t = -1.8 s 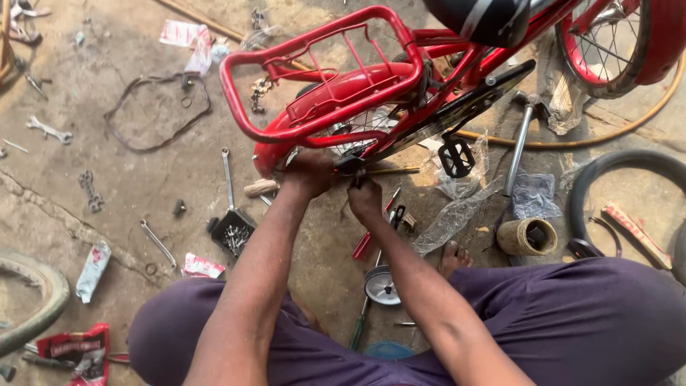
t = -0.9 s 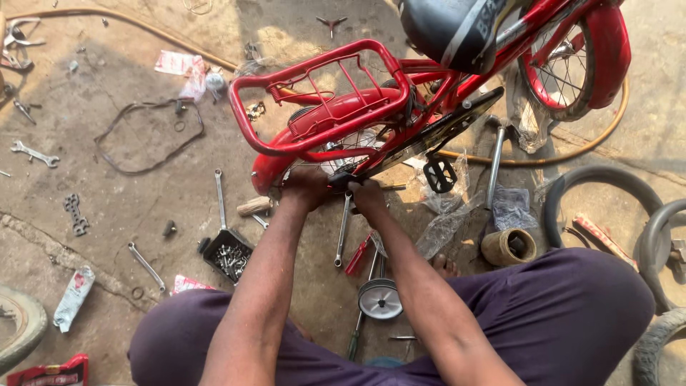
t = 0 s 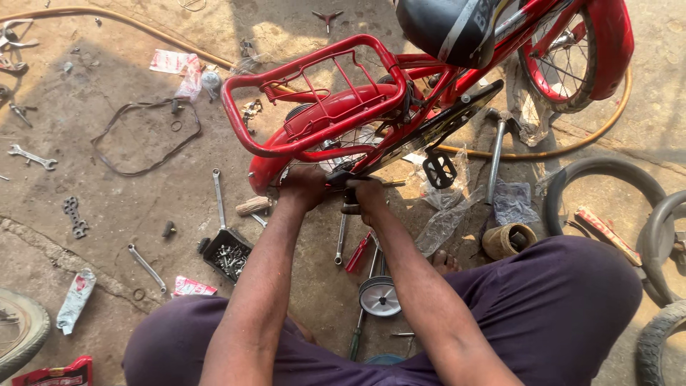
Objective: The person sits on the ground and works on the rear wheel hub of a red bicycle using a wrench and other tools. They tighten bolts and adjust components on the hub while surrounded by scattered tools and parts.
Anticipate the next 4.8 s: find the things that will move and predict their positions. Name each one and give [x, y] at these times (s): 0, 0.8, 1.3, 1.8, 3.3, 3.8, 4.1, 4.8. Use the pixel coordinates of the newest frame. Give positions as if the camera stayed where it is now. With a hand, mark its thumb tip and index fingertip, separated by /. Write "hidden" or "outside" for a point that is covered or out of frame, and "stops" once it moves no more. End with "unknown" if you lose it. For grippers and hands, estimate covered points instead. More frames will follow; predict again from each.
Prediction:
red bicycle: [420, 107] [418, 105] [418, 103] [417, 101] [420, 109] [412, 120] stops
red-handled screwdriver: [359, 251] [359, 251] [359, 251] [359, 251] [541, 58] [527, 55] [520, 56] hidden
left hand: [320, 179]/[318, 182] [323, 178]/[316, 177] [325, 182]/[314, 181] [317, 177]/[313, 181] [459, 130]/[458, 99] [455, 114]/[453, 108] [455, 115]/[456, 104] [459, 111]/[460, 101]
right hand: [351, 181]/[346, 180] [345, 184]/[348, 180] [350, 181]/[343, 182] [348, 182]/[346, 177] [547, 42]/[569, 6] [523, 41]/[551, 0] [506, 40]/outside [499, 39]/[529, 7]

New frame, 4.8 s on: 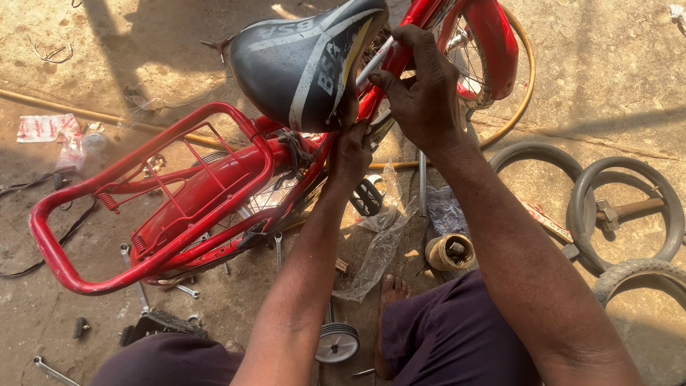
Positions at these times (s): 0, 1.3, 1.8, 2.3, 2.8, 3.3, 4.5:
red bicycle: [322, 150] [323, 153] [322, 153] [322, 154] [326, 148] [330, 160] [337, 161]
left hand: [370, 133]/[368, 120] [369, 133]/[365, 114] [368, 134]/[358, 107] [366, 138]/[363, 115] [368, 139]/[373, 116] [369, 138]/[367, 133] [373, 139]/[369, 132]
right hand: [371, 72]/[391, 34] [369, 82]/[366, 45] [366, 90]/[357, 42] [376, 88]/[366, 44] [367, 79]/[382, 52] [404, 92]/[424, 89] [382, 110]/[400, 96]

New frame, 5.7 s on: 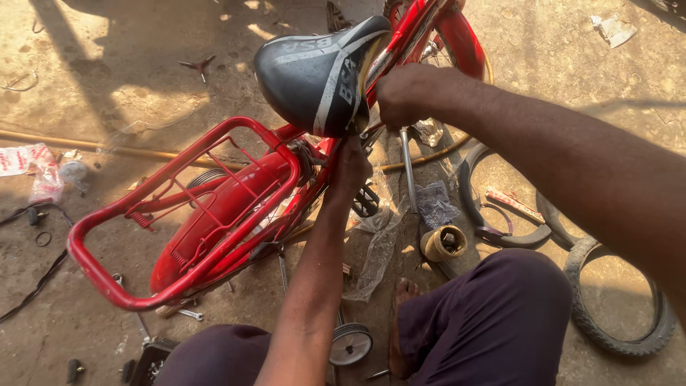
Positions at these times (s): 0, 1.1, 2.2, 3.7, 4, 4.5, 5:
red bicycle: [327, 159] [318, 172] [319, 166] stops
left hand: [358, 155]/[357, 141] [241, 285]/[238, 273] [247, 278]/[243, 271] [247, 276]/[246, 270] [249, 275]/[248, 266] [250, 276]/[247, 269] [248, 277]/[242, 269]
right hand: [398, 127]/[402, 124] [273, 257]/[271, 261] [299, 260]/[284, 253] [282, 254]/[274, 256] [292, 250]/[288, 249] [283, 266]/[279, 253] [270, 267]/[276, 258]

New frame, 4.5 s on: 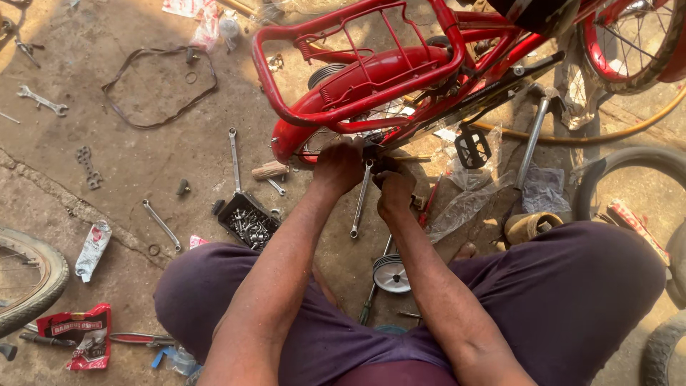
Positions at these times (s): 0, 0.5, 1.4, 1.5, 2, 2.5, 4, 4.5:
right hand: [382, 169]/[382, 157] [374, 161]/[382, 157] [374, 159]/[379, 153] [374, 160]/[381, 151] [371, 163]/[379, 160] [375, 157]/[369, 171] [376, 163]/[380, 159] [376, 165]/[372, 163]

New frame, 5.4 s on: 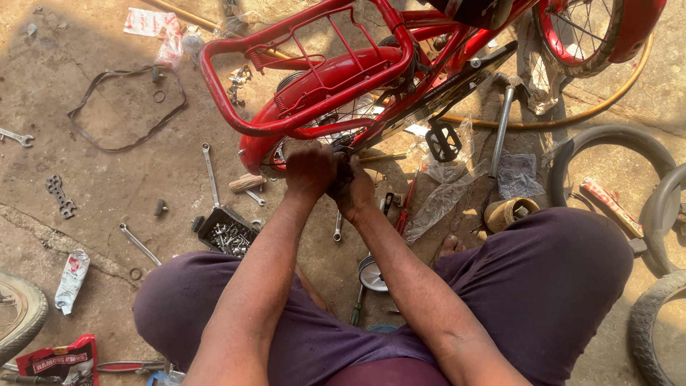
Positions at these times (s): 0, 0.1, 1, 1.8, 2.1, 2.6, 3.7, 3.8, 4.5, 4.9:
training wheel with black bracket: [372, 274] [372, 274] [372, 274] [372, 274] [372, 274] [376, 273] [370, 234] [370, 233] [367, 225] [362, 224]
clear plastic wrapper: [434, 207] [434, 207] [434, 207] [434, 207] [434, 207] [434, 207] [432, 227] stops
left hand: [338, 155]/[325, 159] [335, 154]/[325, 158] [330, 156]/[326, 163] [331, 152]/[325, 163] [334, 150]/[325, 164] [333, 152]/[324, 162] [336, 161]/[325, 163] [336, 161]/[325, 164] [326, 177]/[324, 170] [330, 174]/[328, 166]
right hand: [354, 156]/[337, 157] [345, 160]/[326, 156] [347, 156]/[353, 154] [362, 167]/[365, 162] [399, 174]/[395, 180] [368, 238]/[378, 238] [365, 204]/[366, 196] [366, 202]/[366, 195] [364, 195]/[366, 192] [358, 192]/[362, 185]

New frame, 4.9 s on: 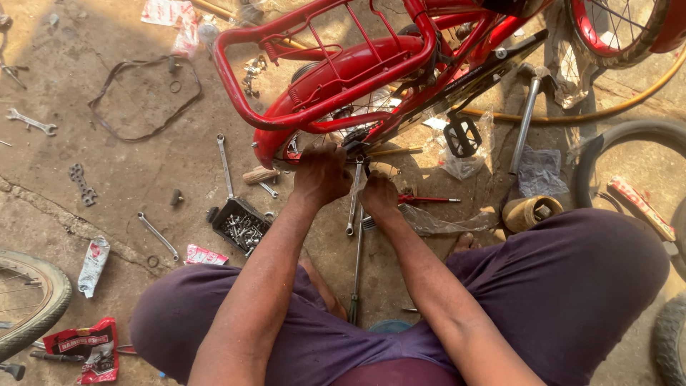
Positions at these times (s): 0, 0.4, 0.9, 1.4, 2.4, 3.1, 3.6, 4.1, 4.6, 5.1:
red bicycle: [450, 70] [446, 72] [447, 65] [448, 59] [456, 58] [460, 90] [467, 64] [392, 15] [367, 15] [385, 19]
training wheel with black bracket: [371, 222] [375, 223] [375, 211] [376, 210] [377, 210] [386, 210] [387, 199] [387, 199] hidden hidden
clear plastic wrapper: [442, 224] [454, 230] [454, 230] [454, 230] [454, 230] [454, 230] [454, 230] [454, 230] hidden hidden
left hand: [340, 170]/[338, 162] [340, 170]/[338, 163] [339, 174]/[341, 166] [322, 166]/[320, 163] [335, 151]/[332, 152] [323, 153]/[322, 150] [155, 172]/[165, 166] [201, 145]/[206, 142] [257, 106]/[245, 90] [268, 103]/[264, 105]
right hand: [368, 187]/[372, 181] [365, 172]/[367, 190] [362, 167]/[368, 184] [362, 161]/[365, 172] [364, 164]/[369, 173] [369, 182]/[378, 175] [310, 173]/[284, 171] outside [267, 8]/[259, 5] [291, 35]/[288, 25]

